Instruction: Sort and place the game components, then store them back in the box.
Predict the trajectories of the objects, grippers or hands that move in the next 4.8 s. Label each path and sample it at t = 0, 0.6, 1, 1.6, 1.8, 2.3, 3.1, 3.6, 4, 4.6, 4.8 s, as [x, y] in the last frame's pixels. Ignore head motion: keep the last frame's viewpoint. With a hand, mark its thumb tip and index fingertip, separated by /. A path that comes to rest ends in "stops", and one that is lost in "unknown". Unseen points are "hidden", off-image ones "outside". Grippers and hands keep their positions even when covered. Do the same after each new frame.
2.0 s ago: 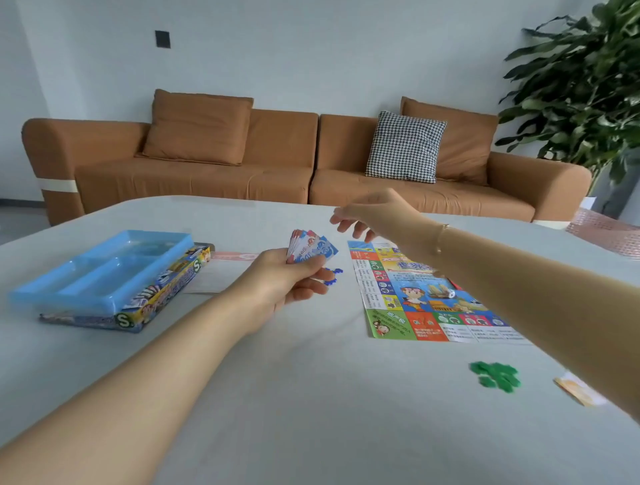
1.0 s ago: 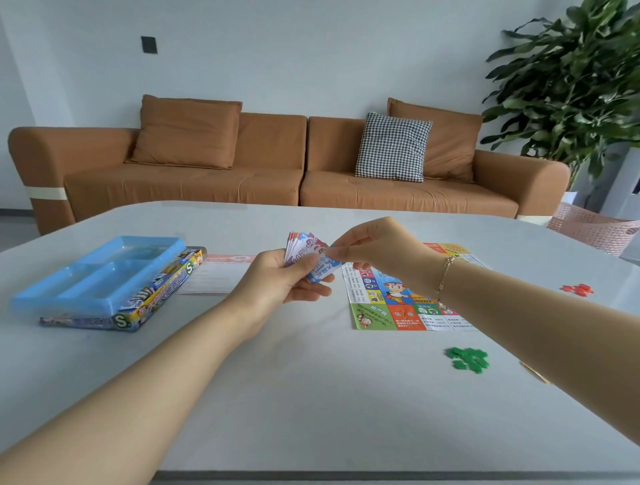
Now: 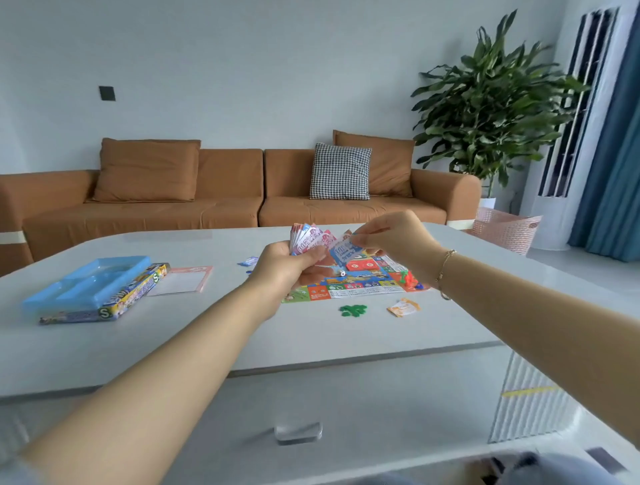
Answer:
stack of play money: [309, 240] [419, 220] [453, 219] [462, 187] [490, 145] [417, 152] [353, 204] [363, 194] [388, 181] [404, 198] [414, 220]
blue play banknote: [344, 250] [469, 278] stops
magenta play banknote: hidden hidden hidden hidden hidden [430, 154] [350, 237] stops
blue play banknote: hidden hidden hidden hidden hidden hidden hidden hidden hidden [411, 197] [402, 220]
left hand: [326, 248]/[327, 251] [430, 232]/[429, 233] [461, 227]/[460, 230] [481, 184]/[480, 196] [514, 140]/[513, 150] [426, 149]/[433, 154] [354, 207]/[361, 201] [364, 195]/[369, 193] [390, 179]/[393, 181] [406, 193]/[408, 199] [415, 215]/[412, 220]
right hand: [352, 240]/[354, 241] [475, 271]/[478, 271] [477, 275]/[478, 274] [491, 182]/[486, 190] [509, 147]/[507, 148] [433, 147]/[431, 151] [352, 230]/[352, 233] [359, 202]/[360, 204] [383, 180]/[386, 183] [396, 198]/[398, 201] [387, 220]/[390, 224]

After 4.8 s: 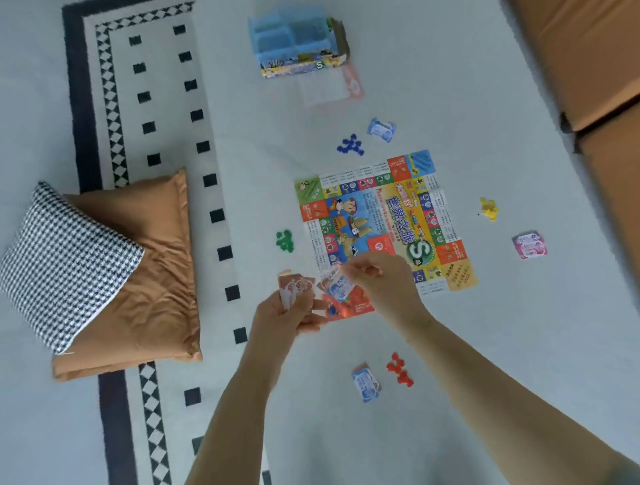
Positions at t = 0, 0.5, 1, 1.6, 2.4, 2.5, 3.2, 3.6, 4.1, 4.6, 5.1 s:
stack of play money: [295, 288] [221, 347] [259, 376] [319, 386] [304, 385] [305, 383] [434, 351] [518, 304] [522, 263] [502, 253] [444, 232]
blue play banknote: [338, 284] [281, 287] stops
brown play banknote: hidden hidden hidden [343, 392] [358, 384] [355, 385] [361, 389] stops
red play banknote: hidden hidden hidden hidden hidden hidden hidden [526, 318] [545, 267] [525, 245] [525, 245]
left hand: [310, 293]/[318, 292] [236, 348]/[243, 345] [274, 387]/[282, 384] [332, 399]/[341, 409] [316, 397]/[321, 402] [311, 393]/[322, 401] [458, 358]/[455, 368] [533, 311]/[542, 314] [537, 268]/[540, 270] [517, 262]/[518, 265] [451, 238]/[469, 240]
right hand: [343, 266]/[342, 271] [282, 275]/[284, 276] [276, 359]/[276, 357] [344, 383]/[344, 384] [363, 384]/[365, 387] [362, 386]/[363, 387] [456, 345]/[457, 353] [539, 305]/[539, 310] [560, 256]/[555, 265] [541, 225]/[551, 221] [452, 224]/[457, 222]

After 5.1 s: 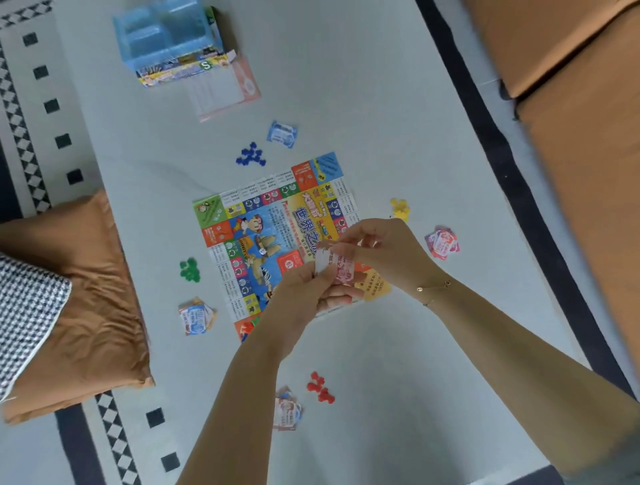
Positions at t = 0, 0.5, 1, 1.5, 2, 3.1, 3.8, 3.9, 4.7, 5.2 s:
stack of play money: [326, 259] [242, 220] [209, 214] [222, 234] [204, 299] [126, 419] [240, 385] [255, 385] [203, 466] [258, 428]
red play banknote: [344, 266] [272, 222] [279, 128] [283, 133] stops
brown play banknote: hidden hidden hidden hidden [227, 296] [194, 323] stops
brown play banknote: hidden hidden hidden hidden hidden hidden [246, 395] [266, 394] [276, 427] hidden
left hand: [333, 264]/[352, 265] [261, 228]/[265, 225] [226, 213]/[231, 211] [239, 236]/[240, 234] [211, 299]/[229, 290] [134, 422]/[151, 412] [247, 385]/[267, 383] [268, 389]/[283, 389] [222, 465]/[230, 460] [282, 435]/[289, 427]
right hand: [334, 249]/[338, 246] [264, 208]/[272, 209] [278, 113]/[284, 121] [223, 180]/[231, 183] [213, 283]/[213, 282] [161, 322]/[168, 310] [256, 369]/[255, 368] [274, 369]/[273, 369] [289, 415]/[289, 419] [275, 415]/[280, 423]

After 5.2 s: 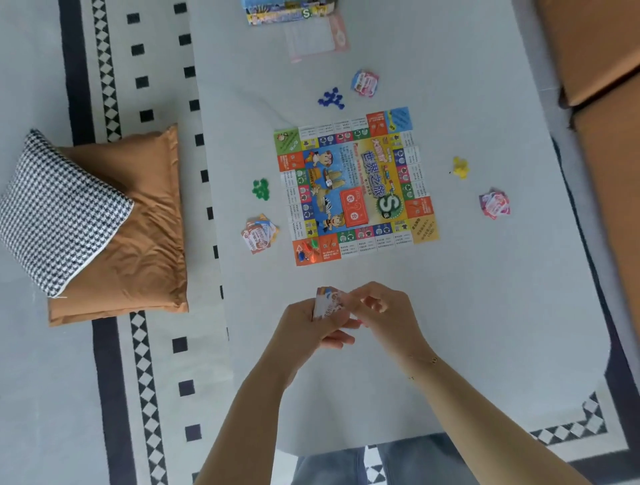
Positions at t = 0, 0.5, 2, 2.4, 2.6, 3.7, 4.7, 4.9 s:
stack of play money: [327, 302] [402, 253] [460, 201] [434, 186] [409, 184] [335, 158] [237, 265] [221, 285]
blue play banknote: hidden [408, 259] [496, 204] stops
green play banknote: hidden hidden [452, 215] [428, 210] [411, 206] [370, 81] stops
brown play banknote: hidden hidden hidden hidden hidden hidden [282, 244] [259, 234]
left hand: [349, 309]/[353, 309] [419, 261]/[424, 261] [468, 202]/[474, 204] [444, 185]/[455, 193] [423, 183]/[427, 187] [340, 157]/[350, 157] [246, 261]/[256, 260] [231, 284]/[241, 289]
right hand: [342, 296]/[346, 304] [420, 253]/[419, 258] [487, 184]/[483, 190] [448, 183]/[447, 184] [423, 182]/[425, 181] [370, 63]/[377, 64] [279, 230]/[285, 233] [258, 224]/[267, 227]

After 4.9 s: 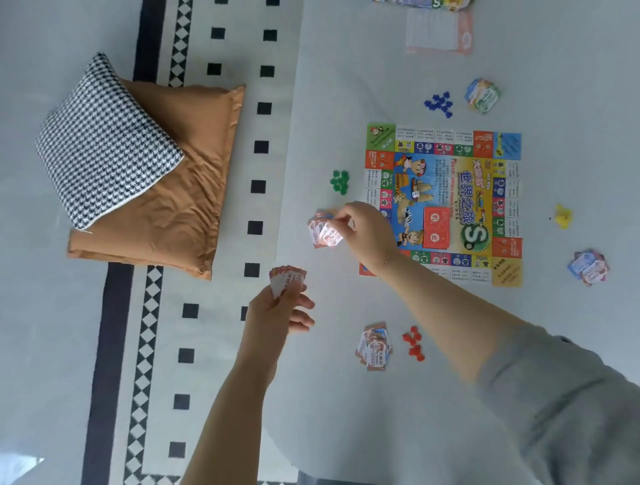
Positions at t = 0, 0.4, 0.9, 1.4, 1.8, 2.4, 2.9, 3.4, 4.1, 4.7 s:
stack of play money: [287, 280] [277, 302] [330, 297] [370, 310] [335, 310] [342, 320] [470, 299] [552, 291] [568, 256] [564, 229]
red play banknote: hidden hidden hidden [384, 320] [385, 344] [376, 345] stops
brown play banknote: hidden hidden hidden hidden hidden hidden hidden [557, 304] [581, 267] [588, 264]
orange play banknote: hidden hidden hidden hidden hidden hidden hidden hidden [587, 268] [576, 245]
left hand: [298, 283]/[307, 291] [273, 295]/[295, 308] [337, 301]/[351, 302] [377, 313]/[392, 322] [347, 316]/[353, 322] [347, 328]/[360, 338] [482, 309]/[486, 315] [565, 294]/[568, 301] [578, 265]/[582, 266] [579, 239]/[582, 243]
right hand: [331, 220]/[337, 226] [332, 219]/[338, 212] [355, 287]/[350, 297] [390, 307]/[388, 311] [396, 335]/[396, 340] [391, 317]/[402, 325] [493, 294]/[486, 294] [575, 289]/[579, 294] [604, 264]/[601, 268] [572, 229]/[577, 229]

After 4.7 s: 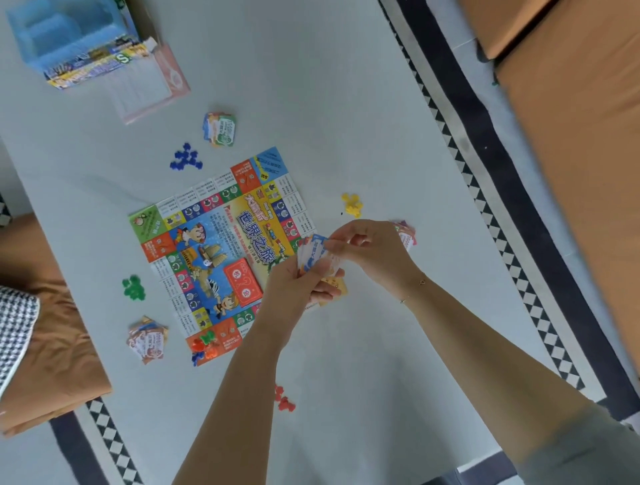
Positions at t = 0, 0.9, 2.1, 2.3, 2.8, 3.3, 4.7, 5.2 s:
stack of play money: [313, 253] [204, 224] [224, 360] [232, 404] outside [226, 477] [224, 466] [224, 466]
orange play banknote: [331, 262] [224, 135] [217, 129] stops
left hand: [328, 257]/[337, 256] [197, 225]/[212, 227] [206, 383]/[231, 386] [205, 421]/[237, 436] outside outside outside outside
right hand: [327, 244]/[329, 243] [229, 124]/[230, 121] [215, 361]/[204, 352] [230, 417]/[219, 410] outside outside outside outside

